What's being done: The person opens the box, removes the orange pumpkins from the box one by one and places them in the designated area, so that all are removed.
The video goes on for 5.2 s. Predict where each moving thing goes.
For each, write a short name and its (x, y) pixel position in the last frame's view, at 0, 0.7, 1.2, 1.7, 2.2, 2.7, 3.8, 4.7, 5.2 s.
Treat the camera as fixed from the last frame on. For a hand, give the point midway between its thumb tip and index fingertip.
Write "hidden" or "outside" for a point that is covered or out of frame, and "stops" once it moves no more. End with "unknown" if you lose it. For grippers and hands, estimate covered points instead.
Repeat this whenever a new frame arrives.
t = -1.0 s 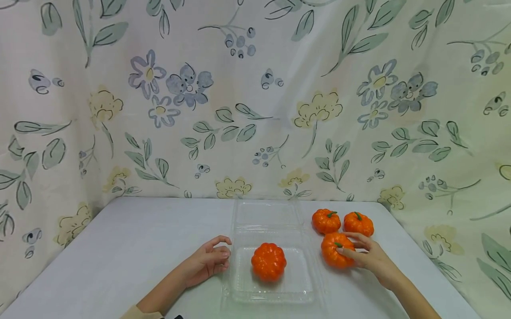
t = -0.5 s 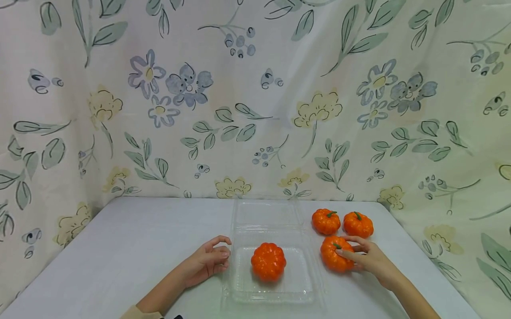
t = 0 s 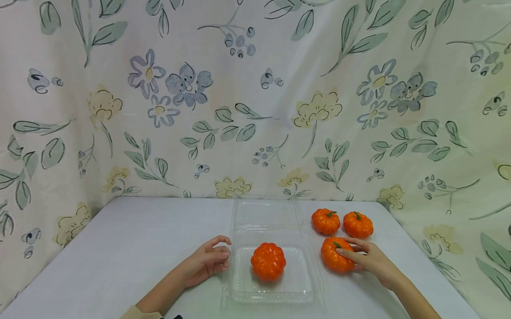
right hand: (340, 246) (342, 246) (342, 246) (343, 244) (346, 241) (347, 235) (337, 233) (318, 228) (303, 226)

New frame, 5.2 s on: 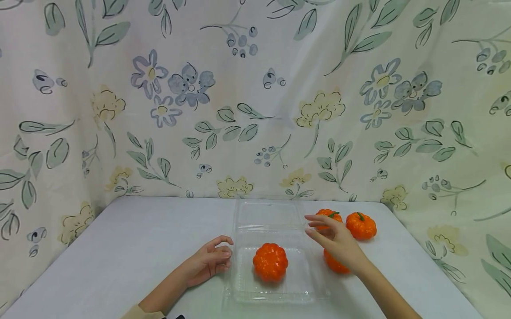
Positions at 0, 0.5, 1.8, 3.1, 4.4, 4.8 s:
small orange pumpkin: (271, 262) (271, 262) (271, 262) (270, 259) (266, 270) (265, 273)
right hand: (306, 226) (293, 231) (278, 249) (273, 251) (268, 255) (266, 260)

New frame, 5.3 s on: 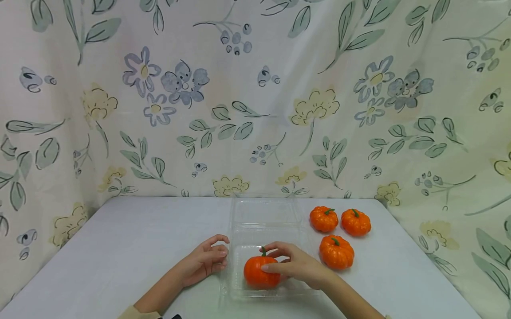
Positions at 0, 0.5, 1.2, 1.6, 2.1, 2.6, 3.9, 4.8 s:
small orange pumpkin: (262, 272) (264, 265) (270, 256) (273, 254) (275, 249) (281, 245) (301, 243) (322, 244)
right hand: (262, 261) (265, 260) (269, 254) (271, 254) (275, 246) (280, 239) (302, 236) (323, 237)

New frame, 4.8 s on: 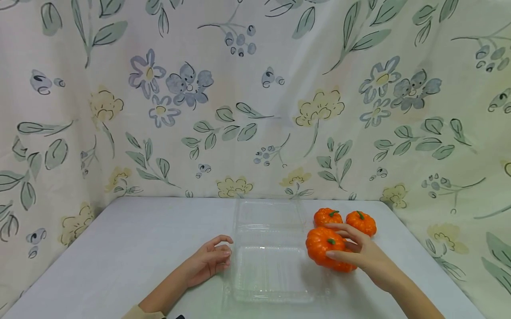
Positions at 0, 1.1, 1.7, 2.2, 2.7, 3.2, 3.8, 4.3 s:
small orange pumpkin: (326, 246) (349, 245) (360, 244) (363, 243) (369, 242) (375, 242) (376, 246) (376, 251)
right hand: (327, 239) (352, 238) (364, 237) (366, 237) (373, 237) (379, 236) (379, 240) (378, 244)

